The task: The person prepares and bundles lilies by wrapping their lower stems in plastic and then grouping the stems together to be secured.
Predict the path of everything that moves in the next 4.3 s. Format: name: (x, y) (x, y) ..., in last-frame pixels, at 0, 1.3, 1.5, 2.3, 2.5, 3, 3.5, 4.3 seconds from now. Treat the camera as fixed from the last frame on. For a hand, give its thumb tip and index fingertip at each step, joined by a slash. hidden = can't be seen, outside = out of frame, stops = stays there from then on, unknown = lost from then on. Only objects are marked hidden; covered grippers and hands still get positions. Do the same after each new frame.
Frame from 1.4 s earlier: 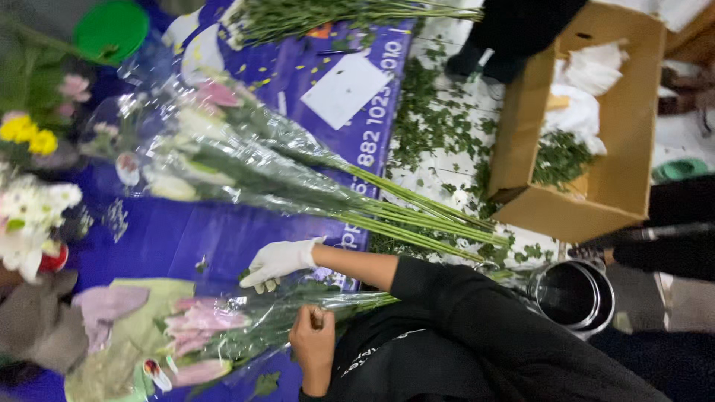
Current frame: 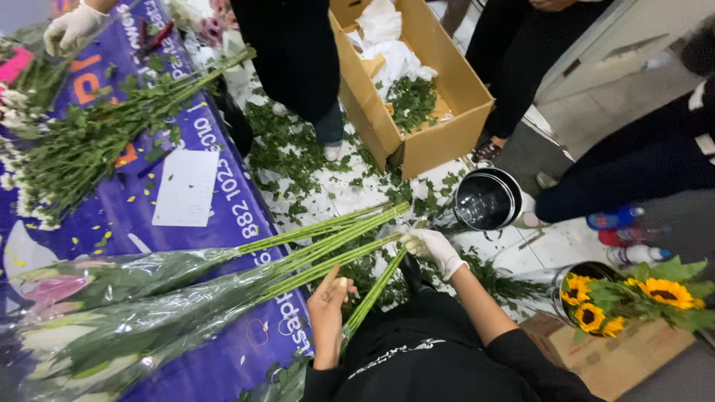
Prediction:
left hand: (344, 287)/(337, 270) (338, 284)/(338, 270) (314, 285)/(329, 302) (312, 288)/(329, 309) (299, 290)/(318, 305) (331, 286)/(337, 295) (346, 292)/(343, 286) (350, 310)/(330, 285)
right hand: (405, 232)/(398, 242) (383, 228)/(376, 240) (382, 228)/(374, 240) (382, 228)/(376, 235) (383, 227)/(377, 234) (388, 227)/(380, 237) (396, 221)/(390, 234) (357, 244)/(357, 253)

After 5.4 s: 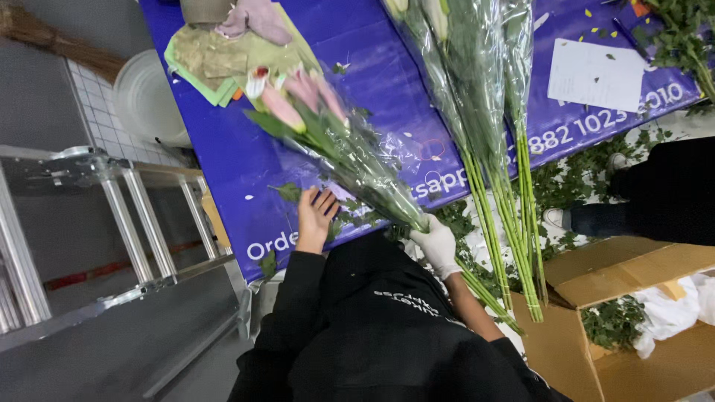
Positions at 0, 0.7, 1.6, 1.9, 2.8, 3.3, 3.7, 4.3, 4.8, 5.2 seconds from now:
pink lily bunch in clear sleeve: (352, 165) (351, 152) (341, 138) (349, 137) (357, 151) (345, 157) (346, 160) (354, 154) (354, 154) (346, 157)
torn piece of clear plastic: hidden hidden (376, 117) (401, 107) hidden hidden hidden hidden hidden hidden
torn piece of clear plastic: hidden hidden hidden hidden hidden hidden (379, 179) (427, 177) (100, 163) (185, 210)
left hand: (315, 189)/(319, 190) (325, 162)/(311, 164) (337, 165)/(328, 175) (348, 159)/(337, 167) (365, 174)/(356, 177) (364, 181)/(350, 177) (361, 188)/(346, 179) (414, 188)/(390, 150) (140, 178)/(104, 154) (270, 170)/(242, 158)
right hand: (409, 239)/(417, 229) (415, 224)/(423, 227) (398, 149)/(402, 143) (431, 152)/(439, 148) unknown

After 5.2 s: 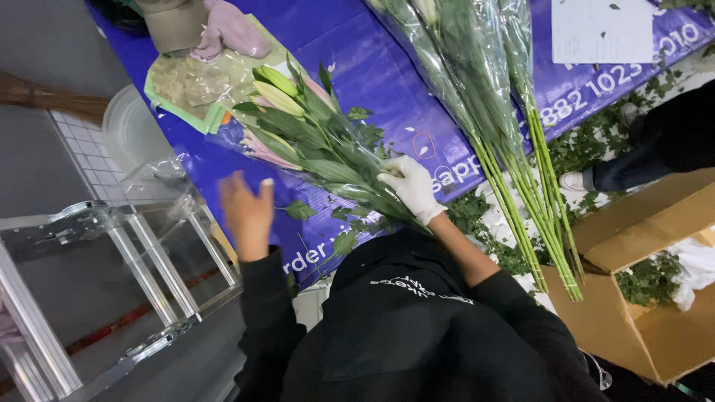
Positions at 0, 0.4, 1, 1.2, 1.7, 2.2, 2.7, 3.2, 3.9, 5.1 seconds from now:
pink lily bunch in clear sleeve: (346, 162) (330, 177) (332, 196) (332, 196) (334, 188) (341, 175) (340, 160) (328, 155) (328, 156) (321, 160)
left hand: (269, 190)/(238, 182) (316, 162)/(269, 173) (292, 188)/(300, 190) (292, 190)/(301, 193) (358, 219)/(346, 201) (363, 213)/(366, 171) (370, 193)/(363, 167) (357, 159)/(353, 150) (329, 163)/(324, 151) (286, 142)/(288, 146)
right hand: (373, 183)/(375, 164) (366, 218)/(355, 208) (364, 198)/(370, 158) (354, 200)/(360, 164) (367, 172)/(363, 170) (370, 163)/(365, 157) (343, 132)/(345, 115) (340, 136)/(332, 122) (337, 160)/(321, 135) (321, 171)/(300, 147)

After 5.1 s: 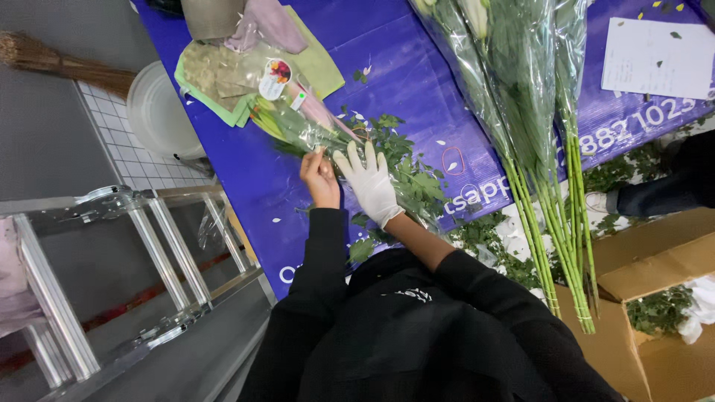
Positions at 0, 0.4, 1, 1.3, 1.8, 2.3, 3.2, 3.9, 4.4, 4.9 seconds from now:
pink lily bunch in clear sleeve: (352, 168) (357, 162) (381, 151) (391, 163) (384, 170) (342, 164) (376, 164) (373, 170) (384, 168) (378, 164)
left hand: (318, 145)/(319, 149) (329, 148)/(324, 150) (354, 124)/(350, 124) (356, 118)/(348, 119) (345, 114)/(318, 116) (275, 109)/(246, 109) (332, 130)/(284, 161) (329, 129)/(281, 159) (346, 118)/(286, 144) (342, 116)/(288, 147)
right hand: (349, 176)/(331, 151) (355, 175)/(337, 150) (366, 184)/(376, 125) (427, 233)/(444, 185) (449, 264)/(459, 254) (441, 255)/(444, 247) (480, 240)/(484, 234) (464, 264)/(468, 263) (437, 213)/(442, 202) (418, 185)/(411, 176)

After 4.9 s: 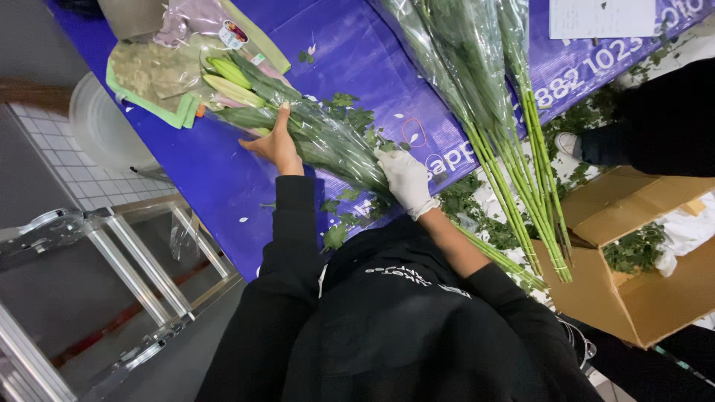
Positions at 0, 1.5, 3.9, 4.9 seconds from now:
pink lily bunch in clear sleeve: (335, 147) (348, 135) hidden hidden
left hand: (288, 101)/(239, 142) (263, 113)/(267, 121) unknown
right hand: (379, 163)/(371, 155) (481, 209)/(483, 163) outside outside

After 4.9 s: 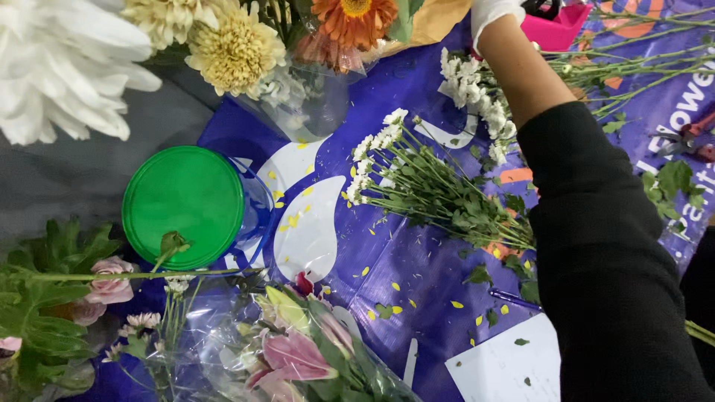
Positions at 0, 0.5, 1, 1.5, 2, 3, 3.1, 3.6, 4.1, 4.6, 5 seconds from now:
pink tape dispenser: (544, 25) outside outside outside outside stops
right hand: (480, 41)/(476, 20) (572, 25)/outside outside outside outside outside outside outside outside outside outside

